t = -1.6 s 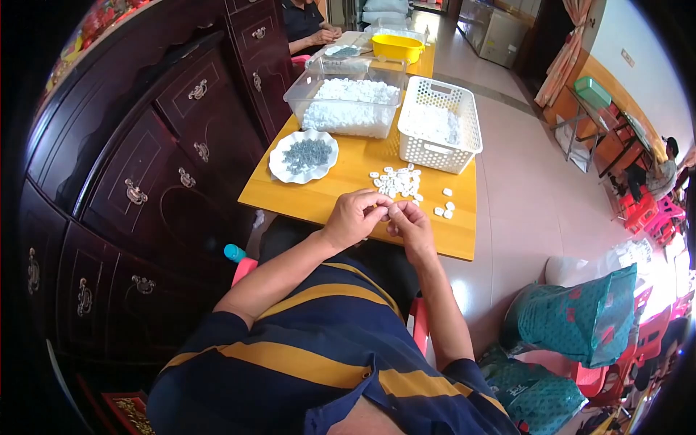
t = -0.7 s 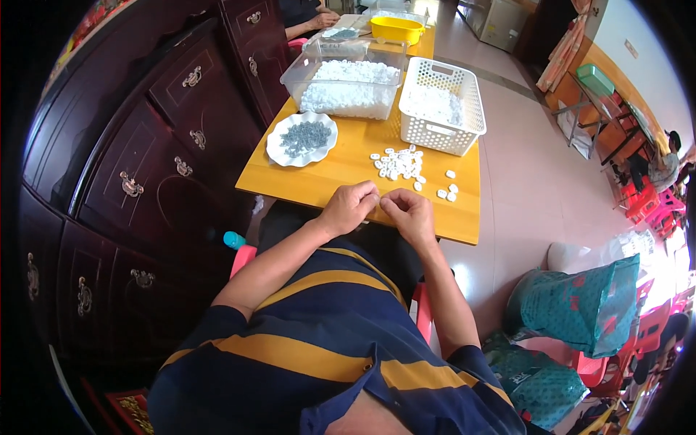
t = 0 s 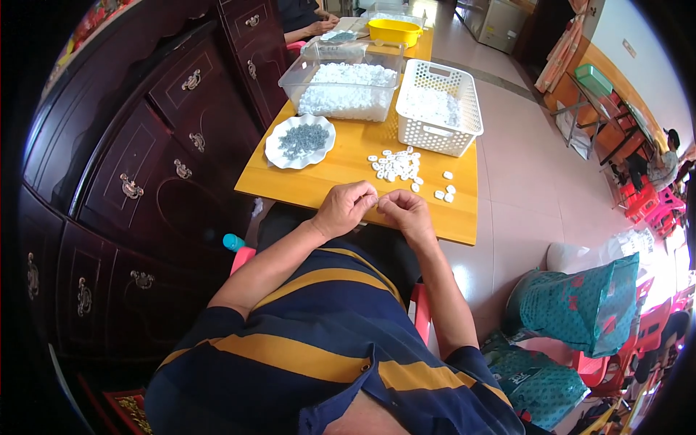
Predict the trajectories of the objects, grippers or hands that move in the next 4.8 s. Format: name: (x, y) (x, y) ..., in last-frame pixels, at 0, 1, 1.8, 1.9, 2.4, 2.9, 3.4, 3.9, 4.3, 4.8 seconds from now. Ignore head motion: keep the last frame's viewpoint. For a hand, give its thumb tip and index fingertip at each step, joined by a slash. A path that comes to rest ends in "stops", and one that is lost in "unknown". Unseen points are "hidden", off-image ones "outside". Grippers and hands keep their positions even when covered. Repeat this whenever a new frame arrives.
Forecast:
left hand: (375, 198)/(371, 200) (362, 201)/(361, 203) (361, 201)/(360, 203) (361, 201)/(360, 203) (361, 201)/(361, 205) (361, 201)/(360, 205) (361, 201)/(361, 204) (362, 202)/(361, 205) (362, 201)/(362, 204) (358, 188)/(357, 191)
right hand: (381, 200)/(380, 203) (406, 188)/(409, 186) (415, 180)/(416, 182) (409, 170)/(412, 171) (400, 166)/(407, 169) (408, 157)/(414, 157) (412, 169)/(418, 168) (411, 174)/(418, 174) (392, 178)/(392, 175) (375, 188)/(373, 186)

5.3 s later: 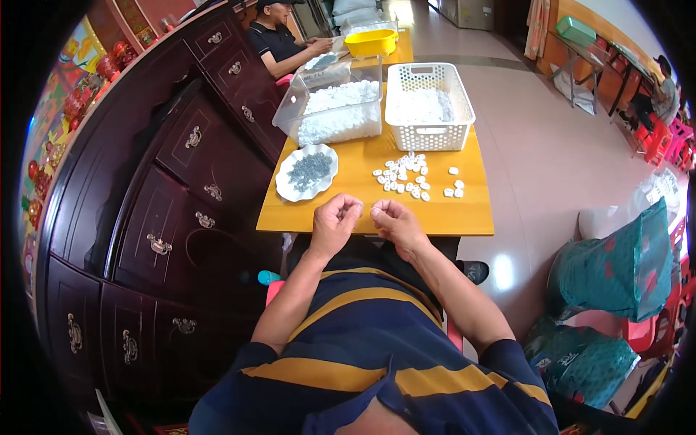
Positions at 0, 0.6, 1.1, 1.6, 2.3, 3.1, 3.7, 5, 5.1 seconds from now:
small white plastic shell: (375, 211) (369, 215) (366, 217) (362, 216) (369, 215) (369, 220) (403, 194) (408, 190) (410, 189)
left hand: (359, 207)/(359, 210) (363, 210)/(361, 211) (361, 214)/(361, 217) (357, 214)/(359, 216) (359, 215)/(361, 218) (363, 217)/(362, 220) (371, 198)/(373, 189) (386, 202)/(387, 192) (388, 202)/(390, 195)
right hand: (373, 211)/(374, 213) (368, 212)/(368, 219) (367, 214)/(368, 220) (365, 215)/(365, 219) (371, 217)/(371, 218) (372, 221)/(371, 222) (407, 191)/(406, 193) (413, 186)/(411, 192) (413, 186)/(411, 191)

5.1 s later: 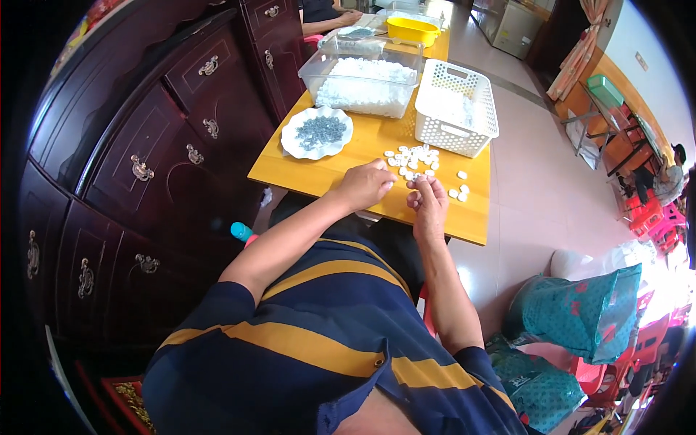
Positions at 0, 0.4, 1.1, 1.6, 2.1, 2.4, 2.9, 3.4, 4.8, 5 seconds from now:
small white plastic shell: (416, 178) (410, 180) (405, 180) (402, 180) (402, 180) (397, 179) (395, 182) (382, 189) (373, 196) (372, 197)
small white plastic cap: (389, 183) (383, 181) (372, 178) (368, 178) (364, 177) (358, 173) (363, 174) (368, 181) (369, 192) (370, 193)
left hand: (390, 185)/(393, 179) (384, 181)/(381, 180) (376, 185)/(378, 174) (368, 181)/(373, 175) (368, 181)/(371, 177) (362, 177)/(365, 173) (366, 184)/(367, 171) (370, 190)/(373, 177) (369, 200)/(374, 191) (370, 202)/(376, 192)
right hand: (421, 177)/(417, 181) (418, 176)/(415, 181) (411, 177)/(408, 181) (407, 177)/(403, 182) (407, 178)/(404, 183) (406, 177)/(401, 182) (400, 180)/(396, 185) (386, 187)/(383, 191) (375, 196)/(372, 199) (376, 195)/(372, 201)

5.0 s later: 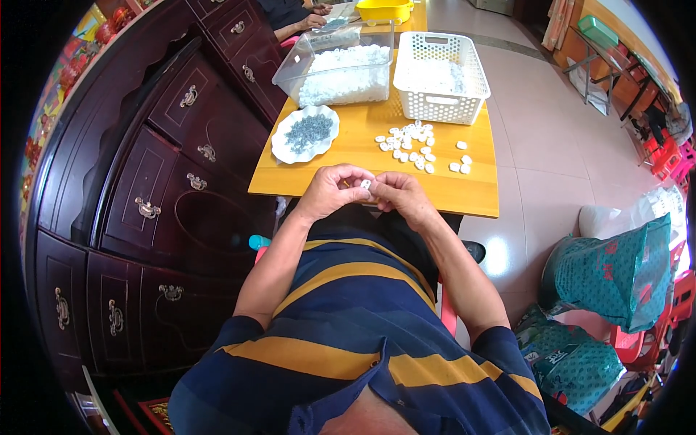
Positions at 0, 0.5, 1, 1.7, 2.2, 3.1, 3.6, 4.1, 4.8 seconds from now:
small white plastic shell: (369, 187) (375, 177) (375, 178) (374, 178) (373, 178) (376, 177) (422, 173) (458, 170) hidden
small white plastic cap: (365, 184) (373, 175) (374, 177) (373, 177) (372, 177) (375, 175) (421, 172) (458, 170) hidden
left hand: (367, 193)/(372, 181) (381, 187)/(377, 160) (377, 184)/(377, 168) (378, 185)/(378, 169) (377, 182)/(375, 168) (377, 181)/(377, 171) (371, 172)/(377, 150) outside (407, 158)/(407, 154)
right hand: (372, 185)/(370, 191) (381, 172)/(376, 180) (384, 170)/(376, 177) (383, 170)/(376, 180) (380, 168)/(376, 179) (382, 173)/(376, 180) (441, 160)/(442, 166) (465, 162)/(471, 164) (430, 165)/(435, 164)

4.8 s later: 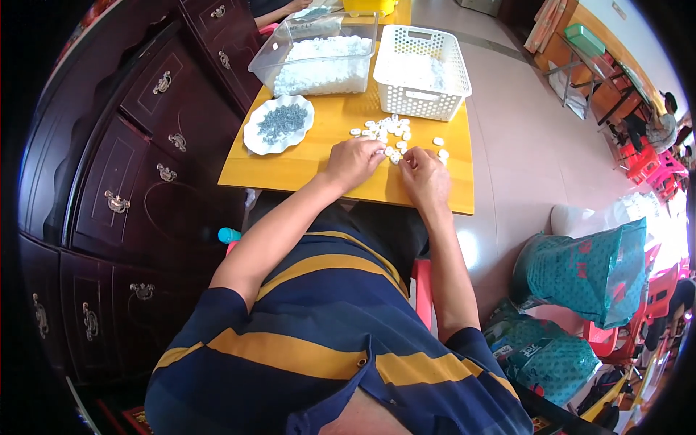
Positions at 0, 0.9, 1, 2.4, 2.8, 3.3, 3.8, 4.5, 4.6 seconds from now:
small white plastic shell: hidden (391, 153) (391, 153) hidden hidden (360, 163) stops
left hand: (382, 154)/(382, 149) (383, 154)/(384, 152) (382, 154)/(383, 153) (358, 165)/(359, 166) (355, 172)/(356, 173) (357, 165)/(358, 167) (352, 160)/(356, 155) (353, 162)/(354, 153) (351, 160)/(352, 151)
right hand: (405, 162)/(410, 161) (397, 153)/(401, 150) (398, 153)/(402, 150) (368, 165)/(368, 162) (362, 171)/(363, 166) (362, 164)/(362, 166) stops

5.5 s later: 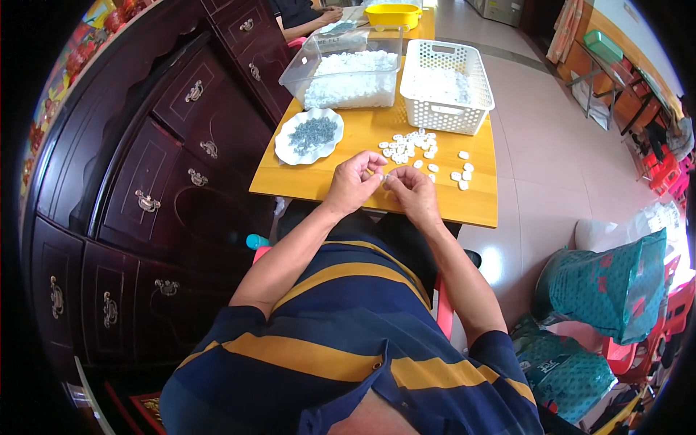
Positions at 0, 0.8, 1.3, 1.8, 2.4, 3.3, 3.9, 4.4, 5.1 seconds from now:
small white plastic shell: (385, 176) (400, 169) (400, 169) (400, 168) (395, 171) (386, 175) stops
small white plastic cap: (384, 145) (384, 145) (384, 142) (369, 142) (370, 169) (381, 176) (374, 174) stops
left hand: (381, 174)/(383, 165) (375, 144)/(378, 137) (384, 144)/(380, 141) (371, 144)/(367, 144) (370, 172)/(372, 168) (375, 177)/(379, 173) (374, 177)/(378, 177) (369, 172)/(376, 174) (373, 173)/(378, 167)
right hand: (388, 178)/(388, 180) (401, 169)/(400, 171) (401, 169)/(400, 172) (403, 168)/(402, 170) (399, 169)/(398, 171) (388, 175)/(387, 176) stops

